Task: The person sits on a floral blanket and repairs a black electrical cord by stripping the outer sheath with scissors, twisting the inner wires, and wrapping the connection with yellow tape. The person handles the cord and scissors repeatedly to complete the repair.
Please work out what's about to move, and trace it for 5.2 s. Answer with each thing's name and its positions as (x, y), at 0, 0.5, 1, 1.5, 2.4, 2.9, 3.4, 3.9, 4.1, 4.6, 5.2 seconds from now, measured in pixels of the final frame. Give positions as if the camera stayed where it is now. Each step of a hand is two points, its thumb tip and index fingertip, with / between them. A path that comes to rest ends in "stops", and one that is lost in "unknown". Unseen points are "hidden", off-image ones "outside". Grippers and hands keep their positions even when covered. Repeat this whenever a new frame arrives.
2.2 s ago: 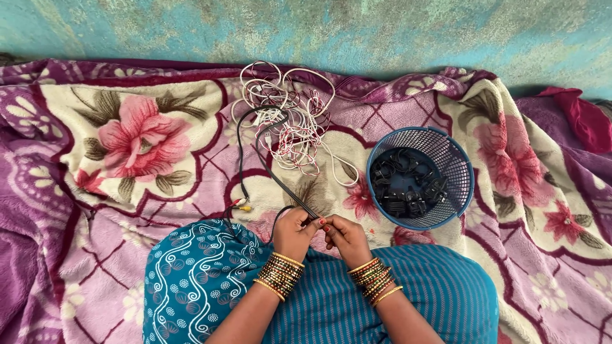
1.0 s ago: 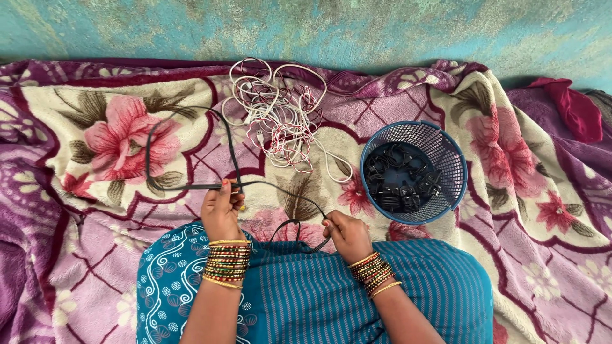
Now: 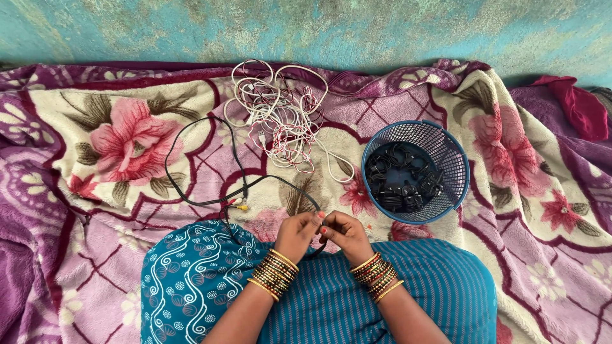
black AV cable with colored plugs: (270, 176) (267, 197) (247, 215) (302, 180) (248, 207) (255, 199) (274, 193) (285, 192) (285, 192) (276, 191) (285, 190)
left hand: (320, 215)/(317, 231) (314, 219)/(310, 237) (294, 227)/(291, 250) (340, 236)/(326, 242) (269, 210)/(280, 222) (272, 202)/(273, 224) (300, 211)/(293, 232) (313, 219)/(302, 236) (312, 217)/(303, 233) (309, 211)/(304, 233) (314, 211)/(305, 228)
right hand: (323, 230)/(323, 229) (325, 242)/(330, 245) (324, 250)/(327, 248) (331, 236)/(338, 236) (332, 233)/(335, 235) (332, 236)/(326, 241) (322, 250)/(316, 246) (327, 237)/(324, 250) (330, 230)/(329, 243) (319, 229)/(323, 238) (327, 226)/(327, 235)

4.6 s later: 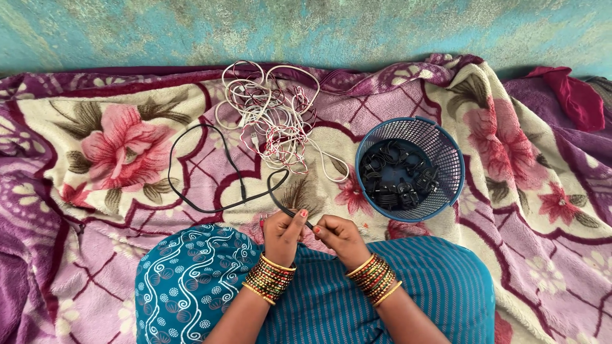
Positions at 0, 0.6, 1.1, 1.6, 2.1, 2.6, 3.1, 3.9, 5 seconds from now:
left hand: (305, 213)/(302, 235) (310, 212)/(302, 230) (301, 210)/(293, 230) (299, 207)/(296, 229) (308, 213)/(295, 233) (303, 213)/(297, 234) (317, 221)/(312, 235) (300, 212)/(298, 234) (285, 204)/(282, 223)
right hand: (316, 230)/(321, 239) (324, 227)/(325, 236) (321, 232)/(320, 243) (322, 231)/(321, 242) (324, 233)/(319, 243) (322, 236)/(322, 247) (325, 234)/(322, 243) (322, 236)/(321, 246) (322, 246)/(325, 253)

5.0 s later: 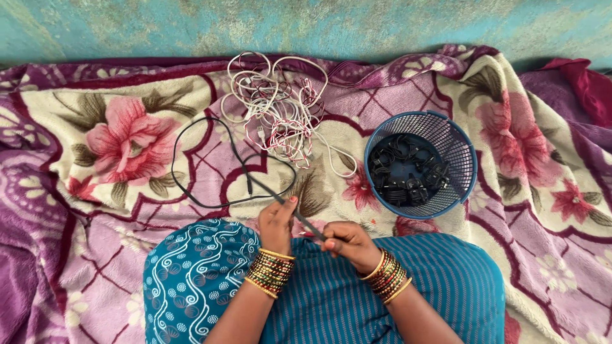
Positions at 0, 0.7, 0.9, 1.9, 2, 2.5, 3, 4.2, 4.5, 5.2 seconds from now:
black AV cable with colored plugs: (270, 192) (276, 195) (273, 201) (250, 208) (251, 204) (274, 204) (272, 204) (272, 202) (288, 198) (246, 213)
left hand: (288, 199)/(285, 218) (327, 223)/(323, 236) (326, 228)/(322, 240) (275, 205)/(272, 228) (278, 205)/(275, 228) (313, 218)/(301, 234) (305, 211)/(304, 231) (303, 210)/(292, 227) (323, 224)/(311, 236) (273, 213)/(276, 233)
right hand: (326, 242)/(329, 249) (326, 235)/(321, 237) (325, 240)/(325, 245) (333, 242)/(333, 249) (331, 239)/(323, 240) (321, 236)/(319, 240) (324, 231)/(327, 237) (325, 240)/(327, 242) (323, 237)/(322, 235) (323, 239)/(330, 235)

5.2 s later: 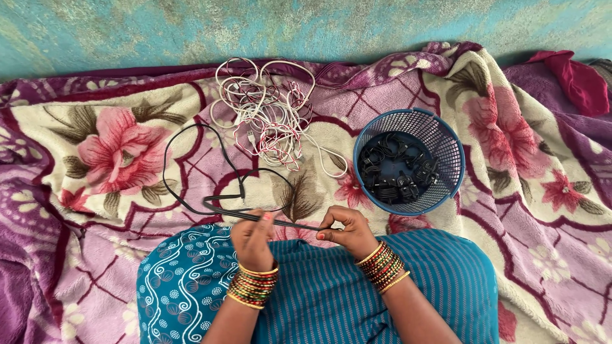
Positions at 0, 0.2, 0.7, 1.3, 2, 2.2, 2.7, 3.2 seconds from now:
black AV cable with colored plugs: (239, 214) (235, 211) (246, 195) (257, 202) (243, 209) (245, 216) stops
left hand: (266, 213)/(270, 233) (250, 208)/(256, 229) (262, 198)/(268, 213) (292, 208)/(299, 228) (285, 202)/(291, 214) (306, 209)/(303, 225) (294, 205)/(300, 221) (296, 203)/(302, 222)
right hand: (317, 237)/(324, 233) (317, 238)/(328, 236) (325, 248)/(330, 252) (316, 231)/(315, 237) (319, 226)/(316, 234) (320, 226)/(318, 233) (320, 223)/(319, 230) (320, 219)/(319, 231)

